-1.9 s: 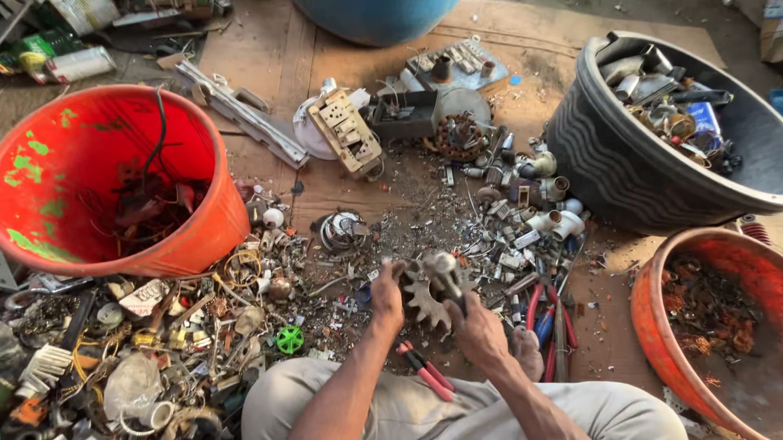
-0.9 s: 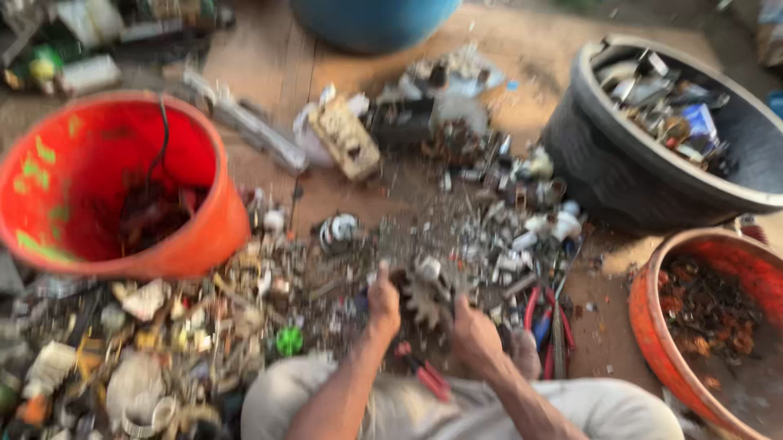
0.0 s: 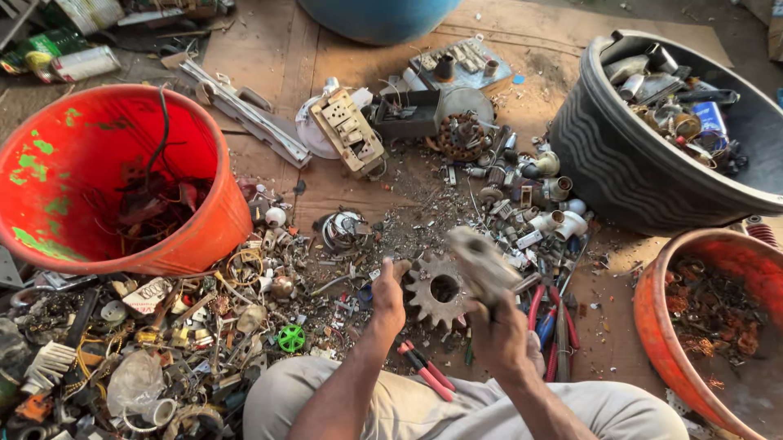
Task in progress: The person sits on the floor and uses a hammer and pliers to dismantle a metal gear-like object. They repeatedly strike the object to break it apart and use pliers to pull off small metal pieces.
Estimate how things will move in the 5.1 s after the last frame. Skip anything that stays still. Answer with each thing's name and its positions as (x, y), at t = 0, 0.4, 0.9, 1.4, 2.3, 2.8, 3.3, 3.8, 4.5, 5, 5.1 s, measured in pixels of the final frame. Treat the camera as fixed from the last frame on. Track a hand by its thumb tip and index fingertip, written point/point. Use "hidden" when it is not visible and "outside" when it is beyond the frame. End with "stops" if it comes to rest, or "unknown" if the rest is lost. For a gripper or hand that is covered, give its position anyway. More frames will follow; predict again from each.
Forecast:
steel hammer: (487, 275) (451, 280) (468, 284) (452, 289) (449, 290) (452, 287) (453, 288) (451, 287) (469, 283) (489, 296) (493, 296)
small metal motor part with copper winding: (400, 268) (402, 272) (411, 272) (409, 273) (410, 271) (411, 271) (412, 269) (411, 272) (409, 271) (413, 275) (415, 274)
left hand: (385, 261)/(405, 261) (393, 263)/(399, 278) (422, 280)/(420, 276) (423, 291)/(421, 284) (421, 279)/(417, 274) stops
right hand: (472, 299)/(482, 290) (448, 303)/(462, 303) (459, 296)/(463, 312) (450, 307)/(463, 315) (447, 308)/(462, 314) (450, 307)/(463, 313) (450, 310)/(464, 317) (449, 307)/(462, 312) (464, 295)/(460, 310) (479, 299)/(489, 310) (482, 297)/(494, 307)

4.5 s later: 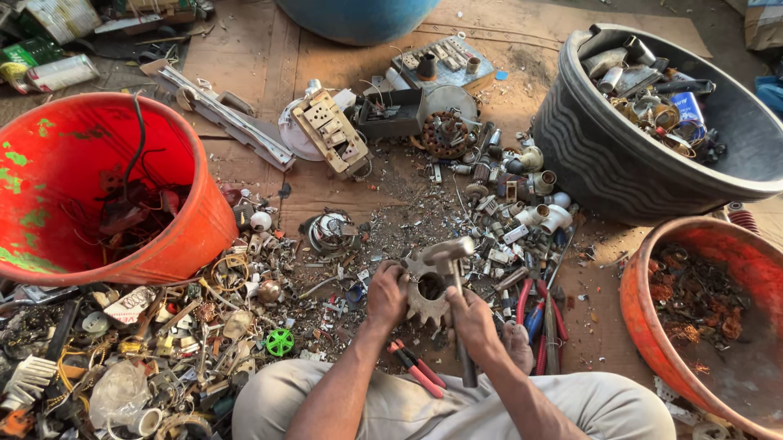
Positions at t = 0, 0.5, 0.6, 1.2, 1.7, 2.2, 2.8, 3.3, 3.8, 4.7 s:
steel hammer: (456, 279) (478, 290) stops
small metal motor part with copper winding: (396, 268) (401, 272) (402, 271) (409, 274) (406, 273) (403, 276) (403, 277) (408, 281) (411, 291) (410, 294)
right hand: (452, 290)/(448, 306) (469, 293)/(479, 304) (472, 292)/(484, 300) (425, 290)/(427, 279) (419, 286)/(420, 286) (452, 297)/(449, 291) (416, 284)/(412, 276) (418, 283)/(422, 281) (425, 283)/(421, 283) (423, 295)/(419, 287)

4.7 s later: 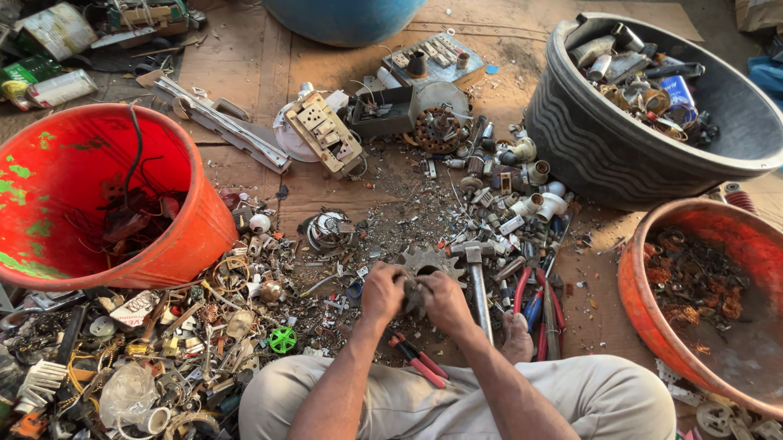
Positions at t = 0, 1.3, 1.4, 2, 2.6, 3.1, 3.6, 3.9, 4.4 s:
steel hammer: (478, 284) (478, 284) (478, 284) (478, 284) (478, 284) (478, 284) (469, 286) (486, 277) (452, 299)
small metal motor part with copper winding: (410, 285) (415, 265) (416, 268) (471, 314) (351, 286) (390, 312) (389, 297) (377, 285) (375, 286)
left hand: (404, 279)/(403, 274) (414, 277)/(414, 274) (415, 277)/(416, 272) (474, 315)/(471, 312) (357, 286)/(351, 281) (378, 292)/(390, 305) (393, 295)/(392, 294) (383, 285)/(382, 285) (376, 280)/(376, 280)
right hand: (422, 285)/(418, 278) (540, 281)/(533, 278) (535, 282)/(530, 278) (483, 315)/(479, 309) (677, 273)/(696, 265) (415, 315)/(410, 306) (461, 297)/(464, 296) (468, 306)/(475, 301) (454, 347)/(469, 314)

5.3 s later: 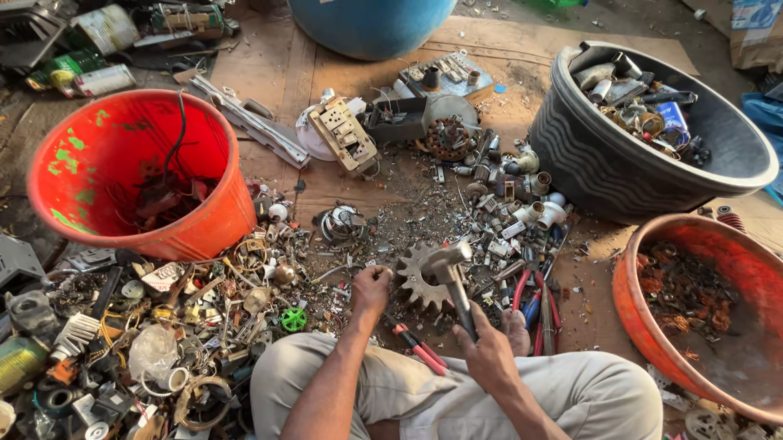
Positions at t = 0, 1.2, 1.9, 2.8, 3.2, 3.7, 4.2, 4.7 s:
steel hammer: (456, 286) (455, 306) (450, 293) (432, 284) (450, 287) (442, 322) (447, 338) (447, 338)
small metal motor part with copper winding: (383, 271) (387, 274) (396, 269) (381, 264) (392, 270) (407, 272) (430, 286) (430, 289)
left hand: (387, 272)/(386, 272) (391, 276)/(389, 277) (403, 271)/(404, 271) (384, 263)/(387, 265) (387, 268)/(393, 258) (404, 266)/(408, 257) (433, 281)/(439, 273) (433, 288)/(432, 284)
right hand: (455, 327)/(468, 300) (450, 329)/(453, 320) (449, 328)/(455, 308) (444, 319)/(450, 290) (449, 325)/(457, 303) (435, 345)/(450, 332) (443, 288)/(437, 292) (442, 291)/(443, 285)

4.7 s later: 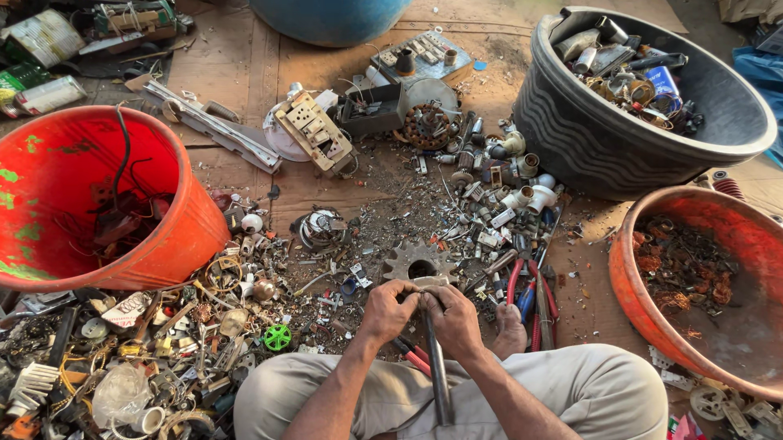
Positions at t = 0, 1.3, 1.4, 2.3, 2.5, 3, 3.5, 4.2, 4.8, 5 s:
steel hammer: (434, 345) (434, 345) (434, 345) (431, 282) (427, 284) (431, 282) (442, 330) (456, 354) stops
small metal motor part with copper winding: (414, 295) (420, 292) (419, 293) (391, 274) (392, 273) (389, 273) (396, 281) (396, 272) (387, 269) (411, 288)
left hand: (417, 293)/(416, 288) (418, 295)/(418, 288) (414, 288)/(413, 286) (396, 279)/(397, 275) (394, 281)/(395, 279) (396, 276)/(392, 277) (401, 281)/(405, 281) (400, 282)/(400, 271) (374, 269)/(382, 257) (398, 281)/(408, 265)
right hand: (426, 297)/(427, 290) (432, 292)/(427, 293) (436, 289)/(433, 288) (426, 302)/(429, 275) (426, 304)/(429, 279) (426, 303)/(431, 277) (438, 325)/(447, 309) (602, 268)/(593, 264) (447, 293)/(446, 283) (424, 303)/(426, 289)

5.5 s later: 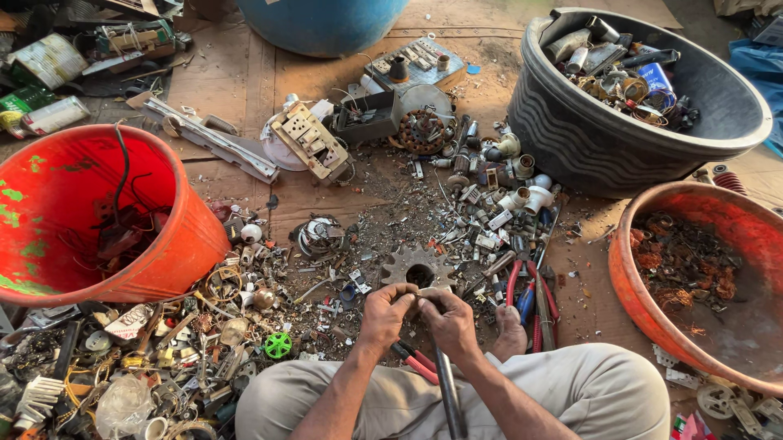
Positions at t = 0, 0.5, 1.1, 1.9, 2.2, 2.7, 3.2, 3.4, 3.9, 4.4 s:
steel hammer: (442, 357) (442, 357) (438, 339) (424, 293) (407, 293) (464, 284) (426, 279) (435, 321) (433, 333) (429, 330)
pliers with red and black handles: (414, 358) (414, 358) (414, 358) (414, 358) (414, 358) (414, 358) (414, 358) (414, 358) (414, 358) (380, 348)
small metal motor part with copper winding: (415, 297) (413, 296) (384, 283) (344, 268) (342, 267) (345, 269) (351, 273) (348, 272) (354, 274) (340, 278)
left hand: (411, 296)/(418, 291) (411, 294)/(412, 289) (391, 283)/(390, 278) (346, 262)/(355, 271) (340, 263)/(352, 272) (344, 264)/(355, 279) (353, 271)/(359, 272) (355, 274)/(350, 269) (365, 284)/(365, 283) (349, 276)/(350, 272)
right hand: (422, 302)/(420, 297) (422, 299)/(419, 297) (440, 302)/(442, 296) (429, 312)/(429, 312) (416, 306)/(429, 297) (443, 303)/(449, 303) (425, 298)/(433, 291) (433, 319)/(433, 335) (423, 339)/(438, 329) (384, 363)/(391, 354)

